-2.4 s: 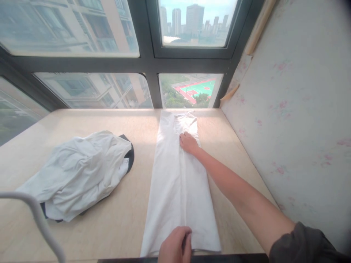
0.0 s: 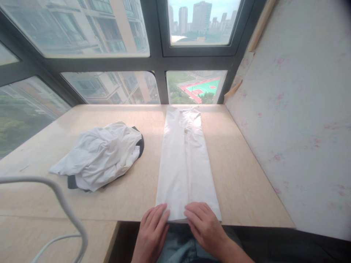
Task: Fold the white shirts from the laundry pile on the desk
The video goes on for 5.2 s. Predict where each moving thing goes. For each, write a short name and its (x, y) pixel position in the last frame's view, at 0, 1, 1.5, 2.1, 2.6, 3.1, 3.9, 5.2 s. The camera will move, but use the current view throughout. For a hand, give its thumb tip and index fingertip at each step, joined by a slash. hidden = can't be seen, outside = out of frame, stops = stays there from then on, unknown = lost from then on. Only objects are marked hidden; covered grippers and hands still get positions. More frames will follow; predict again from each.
plain white T-shirt: (186, 164) (192, 177) (188, 156) (188, 159) (189, 160) (188, 158) (189, 160) (184, 160)
right hand: (193, 220)/(184, 214) (242, 209)/(232, 207) (205, 143)/(202, 137) (197, 131)/(195, 127) (190, 129)/(191, 129) (188, 133)/(187, 135) (187, 133)/(185, 136) (186, 134)/(183, 131)

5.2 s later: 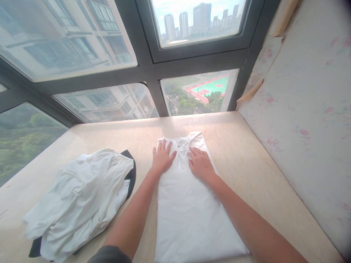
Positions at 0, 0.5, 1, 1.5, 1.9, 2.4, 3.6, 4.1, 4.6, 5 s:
plain white T-shirt: (189, 199) (194, 209) (196, 226) (196, 229) outside (182, 234) (185, 209) (187, 220) (188, 210) (209, 175)
left hand: (174, 151)/(170, 142) (177, 159)/(172, 148) (166, 232)/(168, 208) outside outside (125, 233)/(134, 215) (153, 230)/(151, 210) (153, 239)/(153, 214) (176, 217)/(173, 196) (169, 204)/(164, 188)
right hand: (190, 160)/(186, 154) (189, 171)/(187, 159) (227, 216)/(219, 202) outside outside (227, 189)/(221, 170) (222, 204)/(222, 189) (222, 214)/(219, 194) (192, 215)/(194, 193) (213, 177)/(215, 163)

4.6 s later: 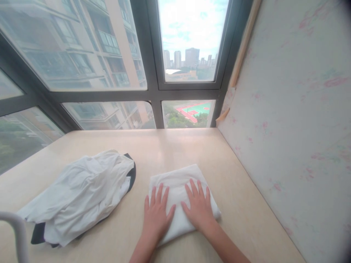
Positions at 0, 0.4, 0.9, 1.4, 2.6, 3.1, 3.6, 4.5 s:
plain white T-shirt: (180, 199) (196, 173) (211, 147) stops
white T-shirt with cartoon print: (82, 196) (82, 196) (82, 196) (82, 196) (84, 190) (105, 156) (168, 201) (158, 214)
left hand: (170, 204)/(168, 188) (165, 194)/(161, 182) (165, 197)/(163, 183) unknown
right hand: (183, 201)/(185, 185) (200, 174)/(201, 164) (214, 149)/(217, 146) (197, 185)/(198, 174) (198, 197)/(200, 183) (198, 196)/(199, 183) (197, 195)/(199, 182) (186, 174)/(183, 166)

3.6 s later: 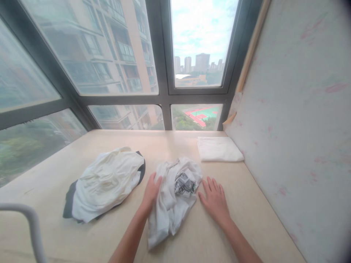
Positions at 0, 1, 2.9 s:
white T-shirt with cartoon print: (173, 196) (164, 205) (246, 115)
left hand: (160, 175)/(160, 173) (137, 212)/(136, 198) (222, 73)/(209, 69)
right hand: (201, 193)/(203, 181) (190, 171)/(188, 164) (284, 65)/(275, 66)

